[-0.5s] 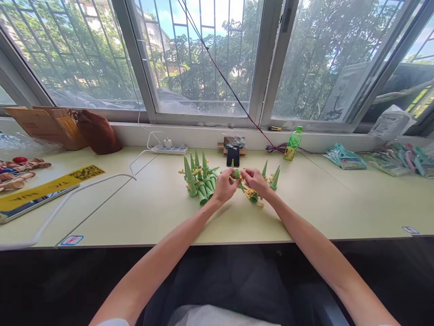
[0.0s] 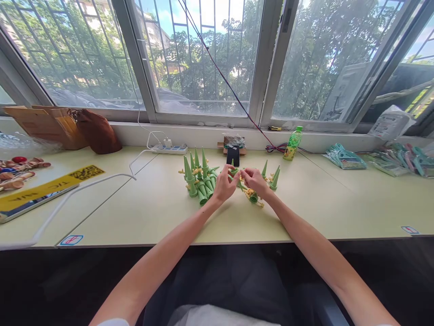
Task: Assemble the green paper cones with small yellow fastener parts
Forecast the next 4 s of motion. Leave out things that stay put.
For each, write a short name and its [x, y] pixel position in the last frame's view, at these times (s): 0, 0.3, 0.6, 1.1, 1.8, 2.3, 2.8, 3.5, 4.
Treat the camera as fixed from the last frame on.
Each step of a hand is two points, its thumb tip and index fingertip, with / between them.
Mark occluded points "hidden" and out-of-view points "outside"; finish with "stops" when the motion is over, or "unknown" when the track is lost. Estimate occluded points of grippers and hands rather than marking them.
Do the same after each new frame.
left hand: [240, 173]/[236, 172] [230, 166]/[232, 172] [229, 169]/[231, 175] [235, 168]/[236, 176] [242, 173]/[236, 173] [243, 176]/[233, 166] [243, 178]/[237, 169] [242, 178]/[239, 174] [233, 166]/[232, 175]

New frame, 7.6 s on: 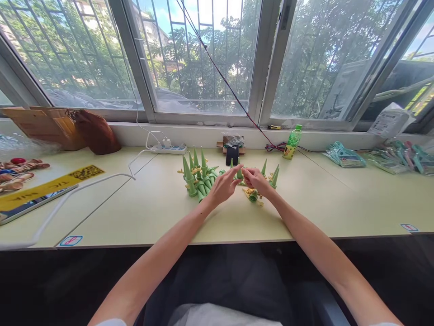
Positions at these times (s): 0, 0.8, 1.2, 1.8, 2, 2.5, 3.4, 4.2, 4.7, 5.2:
left hand: [240, 180]/[243, 166] [237, 167]/[235, 169] [242, 173]/[237, 170] [240, 181]/[238, 172] [239, 179]/[237, 169] [235, 167]/[235, 175] [242, 176]/[237, 182] [242, 175]/[237, 170] [240, 170]/[238, 171] [240, 170]/[237, 174]

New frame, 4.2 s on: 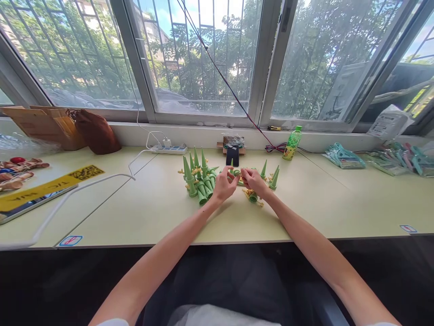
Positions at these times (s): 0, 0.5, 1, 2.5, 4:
right hand: [240, 168]/[246, 178] [242, 168]/[247, 178] [239, 171]/[246, 180] [237, 172]/[243, 180] [237, 173]/[235, 174]

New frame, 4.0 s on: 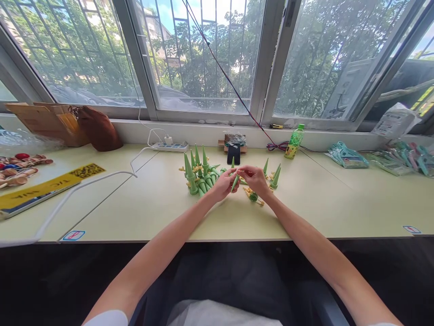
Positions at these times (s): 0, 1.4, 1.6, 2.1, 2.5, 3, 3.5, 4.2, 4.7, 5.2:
left hand: [241, 171]/[241, 171] [241, 171]/[239, 170] [241, 171]/[239, 170] [240, 174]/[237, 170] [240, 186]/[241, 183] [238, 183]/[240, 180] [235, 178]/[240, 176] [239, 180]/[241, 179] [240, 181]/[242, 181] [242, 182]/[241, 183]
right hand: [238, 172]/[236, 172] [238, 170]/[237, 172] [238, 170]/[237, 173] [244, 164]/[241, 170] [244, 171]/[244, 175] [247, 179]/[247, 181] [246, 180]/[248, 182] [248, 179]/[247, 181] [246, 180]/[246, 179] [242, 176]/[242, 176]

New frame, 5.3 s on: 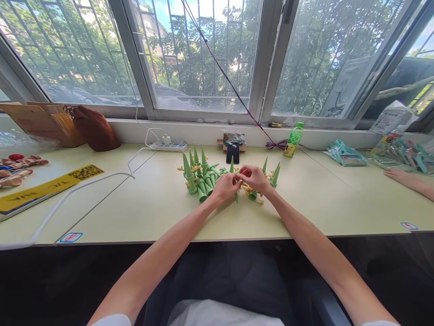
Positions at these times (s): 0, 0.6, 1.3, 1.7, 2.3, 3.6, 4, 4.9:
left hand: [242, 181]/[240, 184] [239, 180]/[239, 181] [238, 179]/[239, 181] [238, 184]/[237, 180] [237, 181]/[235, 180] [234, 177]/[233, 175] stops

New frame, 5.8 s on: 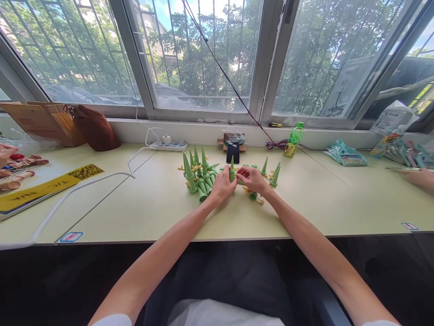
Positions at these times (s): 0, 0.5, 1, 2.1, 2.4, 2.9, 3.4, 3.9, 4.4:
right hand: [238, 175]/[237, 176] [238, 174]/[239, 179] [237, 174]/[240, 181] [237, 174]/[239, 178] [237, 172]/[243, 180] [238, 170]/[245, 181] stops

